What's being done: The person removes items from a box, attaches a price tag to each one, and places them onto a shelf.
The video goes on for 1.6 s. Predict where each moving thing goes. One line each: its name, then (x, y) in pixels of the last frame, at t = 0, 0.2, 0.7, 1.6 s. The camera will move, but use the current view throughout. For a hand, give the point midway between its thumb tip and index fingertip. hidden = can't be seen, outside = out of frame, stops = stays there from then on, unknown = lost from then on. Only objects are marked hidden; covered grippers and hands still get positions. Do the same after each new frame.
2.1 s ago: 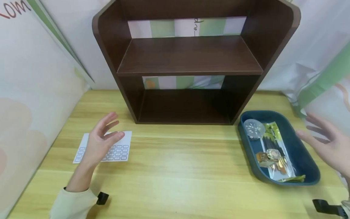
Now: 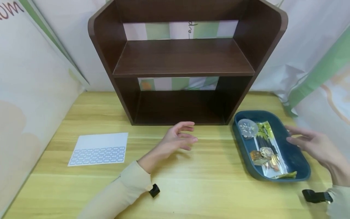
left hand: (203, 131) (212, 133) (229, 135) (265, 147)

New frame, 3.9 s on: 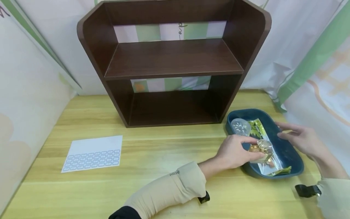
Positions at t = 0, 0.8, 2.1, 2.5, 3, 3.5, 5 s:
amber glass perfume bottle: (259, 150) (238, 143) (185, 143) (177, 144) (172, 142) stops
left hand: (270, 149) (249, 141) (194, 142) (185, 143) (180, 142) (180, 140) (90, 149)
right hand: (282, 129) (281, 128) (283, 128) (282, 128) (281, 127) (284, 126) (195, 122)

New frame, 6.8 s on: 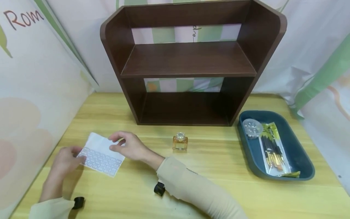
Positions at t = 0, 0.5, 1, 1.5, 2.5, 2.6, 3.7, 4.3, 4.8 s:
white sheet of price labels: (102, 154) (112, 152) (107, 151) (110, 150) (112, 159) (112, 159) (117, 158) (119, 162) (119, 161)
left hand: (90, 153) (102, 137) (107, 134) (110, 135) (116, 134) (116, 134) (115, 136) stops
right hand: (117, 144) (113, 136) (116, 126) (121, 130) (117, 131) (117, 131) (121, 129) stops

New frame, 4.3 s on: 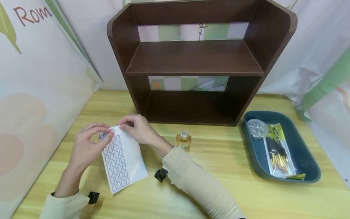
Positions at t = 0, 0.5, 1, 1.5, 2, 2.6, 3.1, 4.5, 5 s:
amber glass perfume bottle: (184, 141) (184, 141) (184, 141) (184, 141) (184, 141) (184, 141) (184, 141) (178, 136) (174, 135)
white sheet of price labels: (122, 158) (123, 157) (118, 151) (112, 147) (108, 147) (106, 149) (104, 146) stops
small price tag sticker: (111, 131) (109, 131) (100, 131) hidden hidden hidden hidden (148, 130) (170, 135)
left hand: (119, 133) (117, 132) (107, 131) (98, 134) (95, 141) (91, 146) (91, 146) (154, 131) (176, 135)
right hand: (126, 126) (126, 126) (126, 123) (139, 133) (180, 123) (193, 134) (191, 142) (187, 141) (183, 139)

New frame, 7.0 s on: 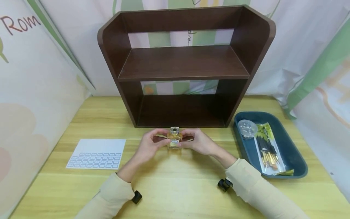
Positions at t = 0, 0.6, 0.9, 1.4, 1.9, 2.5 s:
left hand: (177, 137) (180, 139) (180, 140) (180, 141) (171, 139) (160, 139)
right hand: (184, 142) (187, 141) (188, 143) (188, 143) (198, 135) (228, 114)

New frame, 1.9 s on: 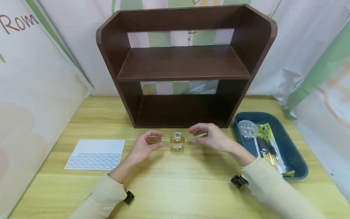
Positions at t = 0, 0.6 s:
left hand: (170, 139) (160, 139)
right hand: (198, 136) (228, 114)

